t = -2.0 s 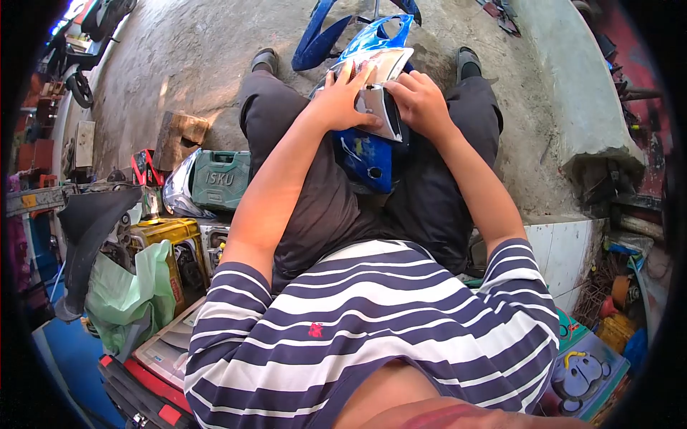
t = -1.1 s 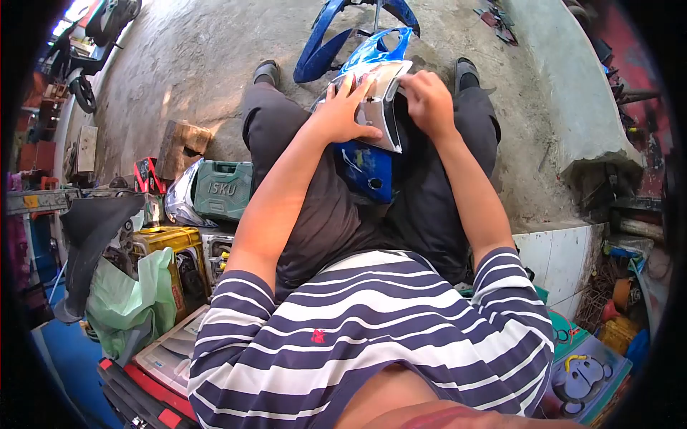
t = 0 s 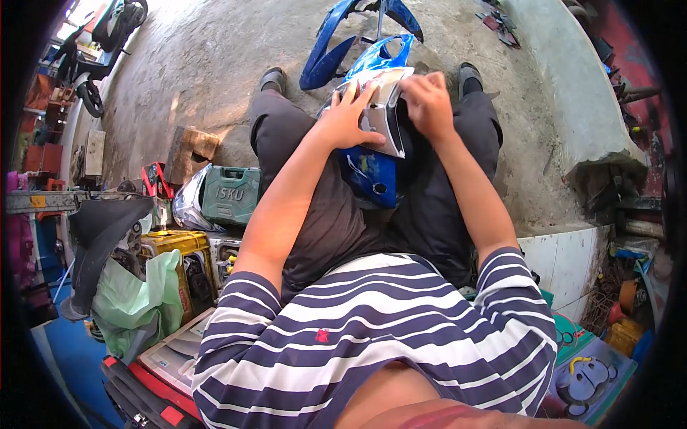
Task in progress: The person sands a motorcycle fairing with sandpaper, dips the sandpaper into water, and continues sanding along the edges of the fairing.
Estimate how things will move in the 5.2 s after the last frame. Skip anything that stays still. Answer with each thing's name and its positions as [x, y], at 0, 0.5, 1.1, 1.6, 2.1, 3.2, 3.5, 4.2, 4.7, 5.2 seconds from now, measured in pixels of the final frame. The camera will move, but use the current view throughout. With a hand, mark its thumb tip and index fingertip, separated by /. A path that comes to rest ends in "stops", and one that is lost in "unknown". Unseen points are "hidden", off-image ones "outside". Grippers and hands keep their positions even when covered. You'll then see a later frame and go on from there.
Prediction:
reddish-brown sandpaper: [404, 85] [416, 91] [408, 106] [397, 97] [398, 100] [402, 98] [428, 81] [412, 80] [400, 88] [395, 94]
left hand: [381, 143]/[370, 86] [380, 144]/[371, 84] [394, 116]/[390, 94] [386, 106]/[379, 96] [388, 112]/[380, 100] [393, 110]/[386, 98] [387, 114]/[374, 87] [387, 118]/[373, 85] [388, 126]/[365, 83] [385, 136]/[368, 83]
right hand: [407, 93]/[400, 82] [413, 93]/[410, 86] [423, 95]/[427, 93] [411, 104]/[413, 87] [416, 98]/[415, 85] [404, 102]/[400, 96] [427, 81]/[428, 74] [408, 90]/[411, 87] [396, 92]/[402, 94] [393, 99]/[401, 100]

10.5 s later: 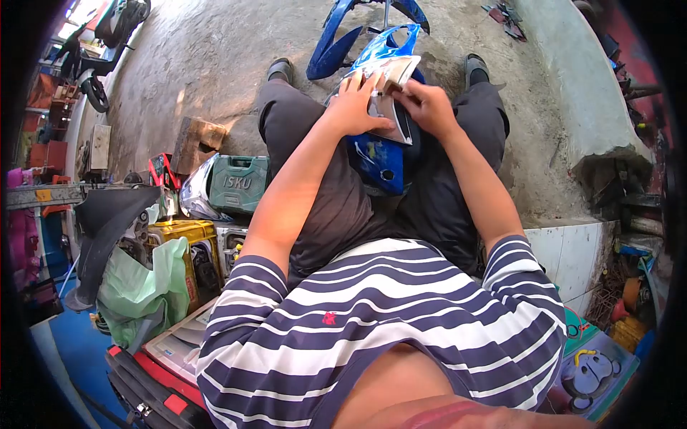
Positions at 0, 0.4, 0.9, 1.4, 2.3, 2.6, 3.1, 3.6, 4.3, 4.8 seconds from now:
reddish-brown sandpaper: [395, 90] [407, 77] [400, 81] [415, 72] [418, 73] [412, 78] [403, 90] [411, 81] stops
right hand: [396, 96]/[407, 95] [405, 83]/[414, 83] [399, 88]/[407, 87] [406, 77]/[418, 82] [412, 77]/[422, 83] [406, 81]/[420, 88] [400, 97]/[411, 101] [406, 86]/[414, 88] stops

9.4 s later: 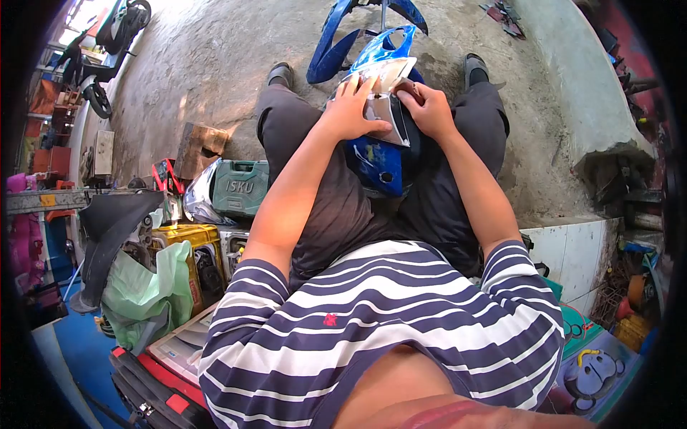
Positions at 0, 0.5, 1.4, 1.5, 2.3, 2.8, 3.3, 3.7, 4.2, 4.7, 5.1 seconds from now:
reddish-brown sandpaper: [405, 87] [408, 84] [403, 83] [399, 92] [409, 81] [401, 95] [416, 75] [408, 83] [399, 101] [410, 82] [405, 85]
right hand: [400, 92]/[408, 97] [398, 93]/[409, 98] [393, 90]/[396, 89] [395, 97]/[394, 92] [402, 87]/[396, 83] [396, 99]/[390, 95] [404, 80]/[397, 77] [399, 89]/[392, 86] [393, 108]/[387, 110] [401, 86]/[393, 84] [399, 90]/[391, 90]

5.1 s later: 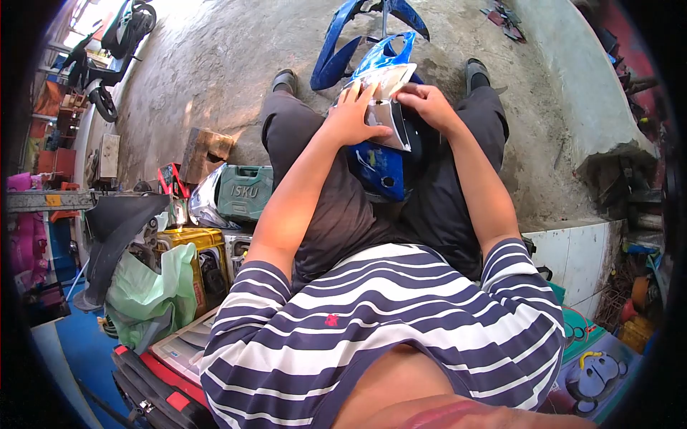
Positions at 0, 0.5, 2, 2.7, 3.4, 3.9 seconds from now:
reddish-brown sandpaper: [406, 91] [398, 103] [401, 101] [409, 92] [402, 105] [402, 105]
right hand: [399, 96]/[391, 96] [394, 111]/[388, 109] [395, 106]/[388, 105] [400, 98]/[392, 96] [395, 110]/[388, 110] [396, 110]/[388, 112]

